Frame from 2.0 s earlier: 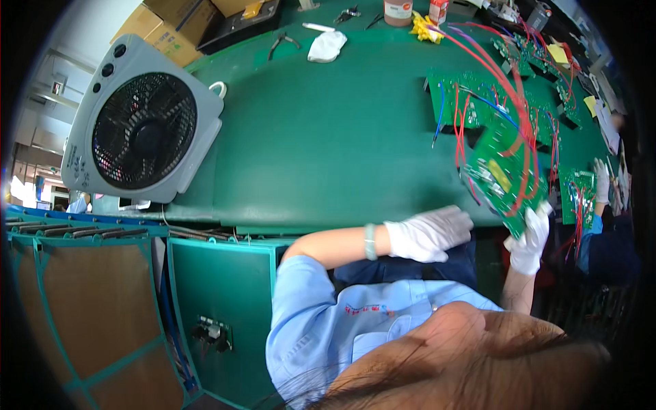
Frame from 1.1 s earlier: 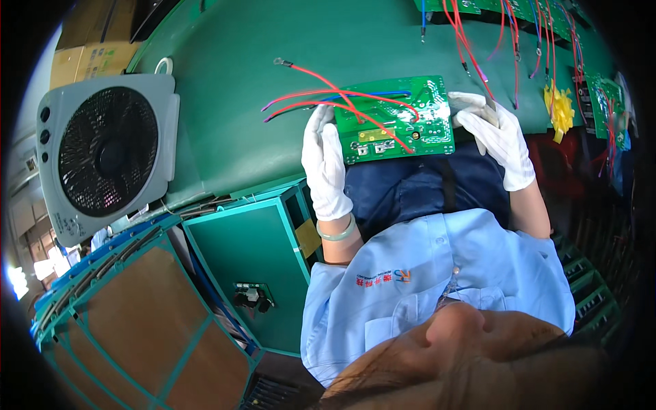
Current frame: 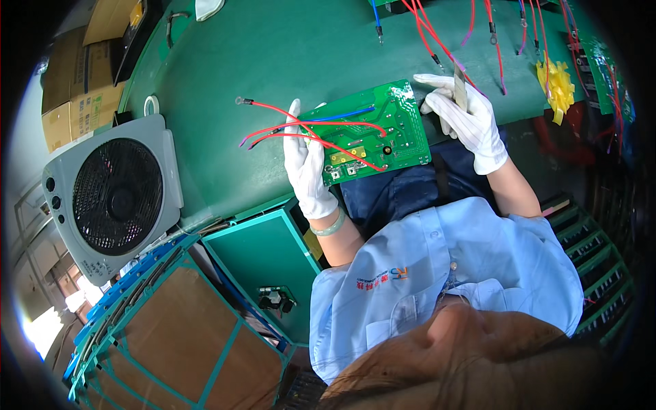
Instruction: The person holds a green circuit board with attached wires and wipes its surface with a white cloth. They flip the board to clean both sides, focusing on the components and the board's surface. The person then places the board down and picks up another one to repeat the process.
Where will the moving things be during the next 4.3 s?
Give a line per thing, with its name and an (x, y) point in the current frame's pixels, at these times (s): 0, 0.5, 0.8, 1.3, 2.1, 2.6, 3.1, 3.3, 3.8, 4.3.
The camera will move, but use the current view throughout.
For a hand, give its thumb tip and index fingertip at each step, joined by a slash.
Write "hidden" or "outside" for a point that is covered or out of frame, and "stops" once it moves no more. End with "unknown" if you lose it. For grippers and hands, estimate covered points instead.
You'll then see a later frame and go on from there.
green circuit board with red and blue wires: (368, 132) (369, 136) (366, 138) (362, 142) (362, 136) (364, 134) (278, 104) (282, 102) (282, 102) (300, 101)
metal scraper blade with white-wrapped handle: (459, 87) (457, 91) (452, 94) (452, 103) (452, 97) (449, 100) (447, 103) (450, 101) (469, 92) (380, 119)
small strip of yellow tape: (347, 155) (349, 160) (351, 164) (353, 163) (352, 154) (353, 152) (287, 117) (294, 91) (294, 91) (310, 84)
left hand: (320, 133)/(295, 105) (321, 139)/(286, 112) (324, 144)/(279, 121) (323, 147)/(282, 118) (299, 137)/(294, 108) (314, 130)/(295, 104) (270, 144)/(251, 136) (368, 159)/(311, 140) (302, 213)/(295, 201) (267, 95)/(265, 93)
right hand: (436, 97)/(421, 79) (431, 103)/(418, 82) (432, 108)/(419, 79) (430, 114)/(425, 87) (428, 112)/(423, 83) (428, 115)/(421, 84) (427, 116)/(414, 88) (431, 115)/(416, 90) (450, 103)/(427, 84) (365, 135)/(355, 107)

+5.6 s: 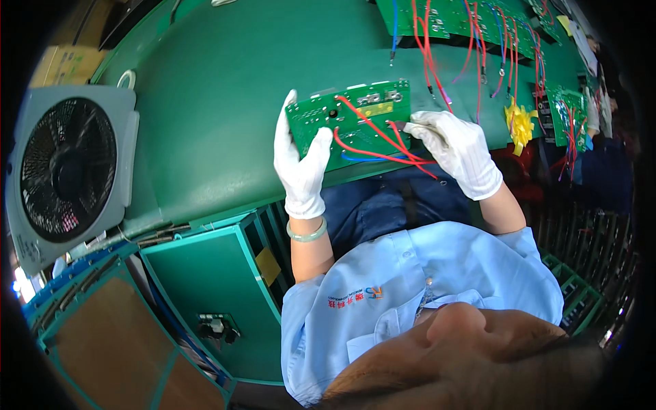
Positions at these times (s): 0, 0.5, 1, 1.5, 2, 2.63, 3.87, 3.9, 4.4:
metal scraper blade with white-wrapped handle: (420, 127) (413, 129) (418, 120) (415, 120) (429, 107) (400, 110) hidden hidden hidden
left hand: (327, 129)/(290, 96) (318, 131)/(280, 99) (319, 132)/(282, 101) (315, 135)/(284, 101) (314, 128)/(286, 96) (314, 125)/(282, 94) (317, 126)/(285, 96) (316, 127)/(284, 97) (300, 126)/(275, 99)
right hand: (419, 132)/(424, 121) (413, 134)/(419, 124) (420, 123)/(424, 112) (418, 123)/(421, 112) (425, 113)/(427, 96) (411, 118)/(405, 89) (521, 130)/(524, 105) (524, 138)/(528, 115) (513, 149)/(520, 125)

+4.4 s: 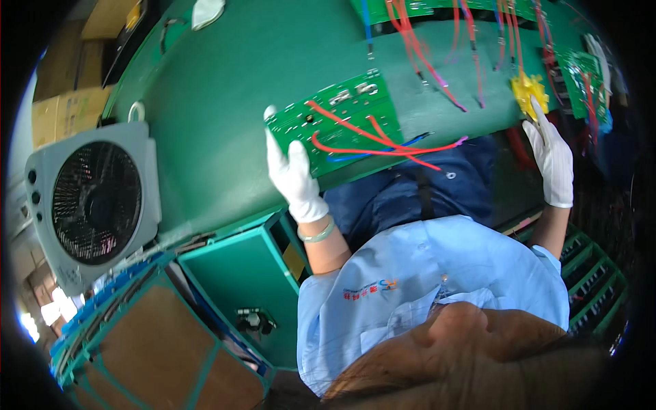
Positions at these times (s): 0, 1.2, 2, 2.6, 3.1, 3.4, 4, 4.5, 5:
metal scraper blade with white-wrapped handle: hidden hidden hidden (517, 143) (420, 116) (422, 117) (420, 114) (394, 124) (353, 125)
left hand: (292, 138)/(266, 116) (284, 141)/(265, 118) (281, 138)/(265, 116) (289, 141)/(266, 117) (269, 156)/(272, 114) (260, 162)/(274, 117) (278, 156)/(273, 116) (310, 145)/(279, 119) (310, 149)/(278, 121)
right hand: (527, 125)/(531, 98) (540, 68)/(543, 64) (537, 110)/(537, 88) (497, 130)/(490, 108) (407, 119)/(398, 98) (410, 122)/(400, 100) (412, 125)/(400, 102) (397, 132)/(383, 110) (372, 129)/(363, 107)

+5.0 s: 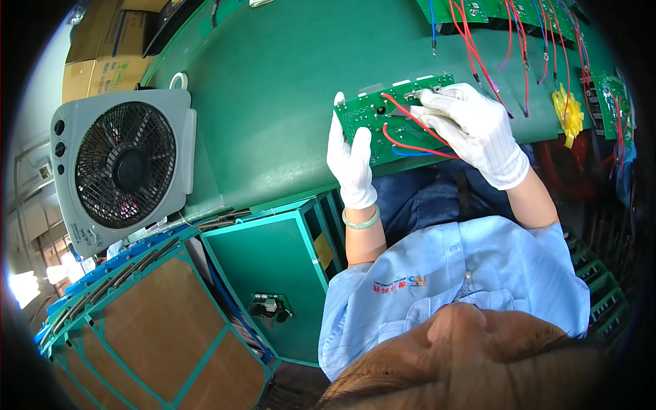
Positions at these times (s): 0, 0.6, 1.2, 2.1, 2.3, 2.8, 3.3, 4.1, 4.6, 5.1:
metal scraper blade with white-wrapped handle: (417, 112) (403, 111) (402, 111) (403, 110) (402, 110) (403, 109) (403, 109) (484, 103) (507, 121) (490, 107)
left hand: (367, 131)/(337, 100) (365, 131)/(337, 100) (364, 131)/(339, 101) (363, 131)/(337, 101) (364, 131)/(339, 100) (366, 130)/(338, 98) (366, 130)/(338, 99) (353, 124)/(337, 97) (342, 124)/(329, 98) (342, 124)/(332, 97)
right hand: (433, 119)/(429, 96) (426, 117)/(414, 95) (425, 117)/(412, 95) (422, 117)/(410, 94) (422, 117)/(409, 95) (424, 117)/(411, 94) (424, 115)/(410, 95) (482, 109)/(480, 91) (486, 128)/(501, 125) (484, 109)/(480, 90)

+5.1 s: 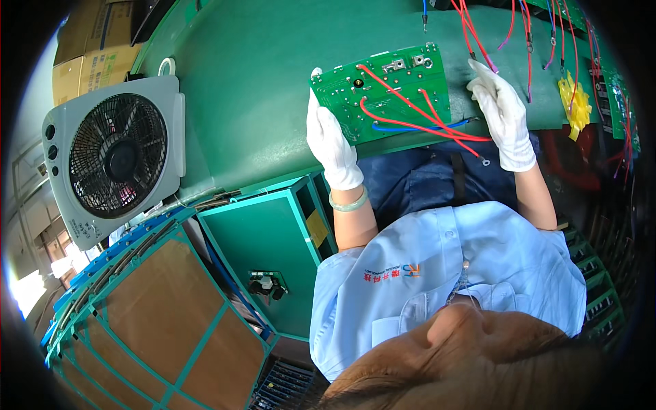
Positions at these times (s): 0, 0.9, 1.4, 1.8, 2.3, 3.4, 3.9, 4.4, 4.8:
green circuit board with red and blue wires: (382, 94) (379, 94) (379, 95) (379, 94) (382, 91) (386, 81) (407, 111) stops
metal scraper blade with white-wrapped handle: (488, 88) (421, 108) (423, 109) (418, 107) (466, 105) (473, 95) (493, 76) (508, 74) (520, 71)
left hand: (323, 105)/(314, 76) (330, 95)/(318, 72) (333, 95)/(318, 71) (329, 101)/(317, 74) (320, 103)/(312, 79) (317, 98)/(313, 80) (328, 118)/(305, 96) (366, 126)/(289, 103) (382, 133)/(294, 110)
right hand: (481, 89)/(477, 69) (451, 114)/(432, 95) (452, 116)/(435, 97) (450, 117)/(431, 96) (487, 113)/(475, 90) (491, 106)/(483, 89) (505, 93)/(496, 80) (517, 88)/(505, 70) (525, 85)/(515, 67)

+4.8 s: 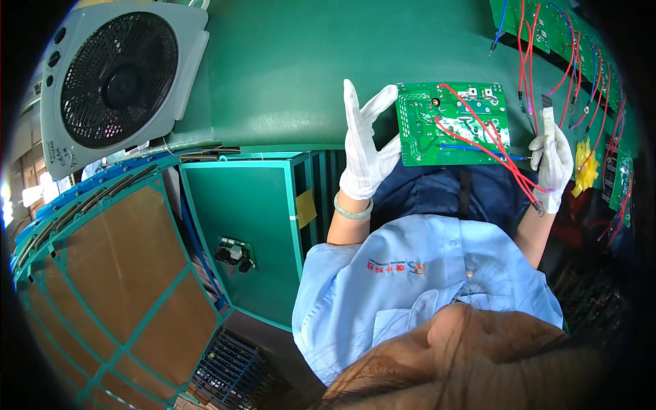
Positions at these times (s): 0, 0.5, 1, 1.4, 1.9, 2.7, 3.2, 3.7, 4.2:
green circuit board with red and blue wires: (453, 124) (453, 124) (451, 125) (444, 109) (437, 106) (438, 110) (444, 108) stops
metal scraper blade with white-wrapped handle: (548, 122) (549, 124) (560, 144) (569, 139) (546, 129) (511, 109) (513, 108) (517, 104) (516, 101)
left hand: (418, 133)/(340, 80) (412, 136)/(346, 92) (413, 145)/(425, 133) (388, 105)/(404, 92) (372, 94)/(375, 85) (380, 96)/(383, 82) (392, 102)/(390, 79) (414, 110)/(405, 64) (414, 105)/(400, 59)
right hand: (550, 135)/(544, 117) (551, 136)/(545, 118) (569, 146)/(553, 119) (574, 143)/(561, 122) (523, 127)/(517, 109) (500, 116)/(497, 98) (507, 119)/(502, 93) (508, 111)/(505, 90) (506, 109)/(504, 92)

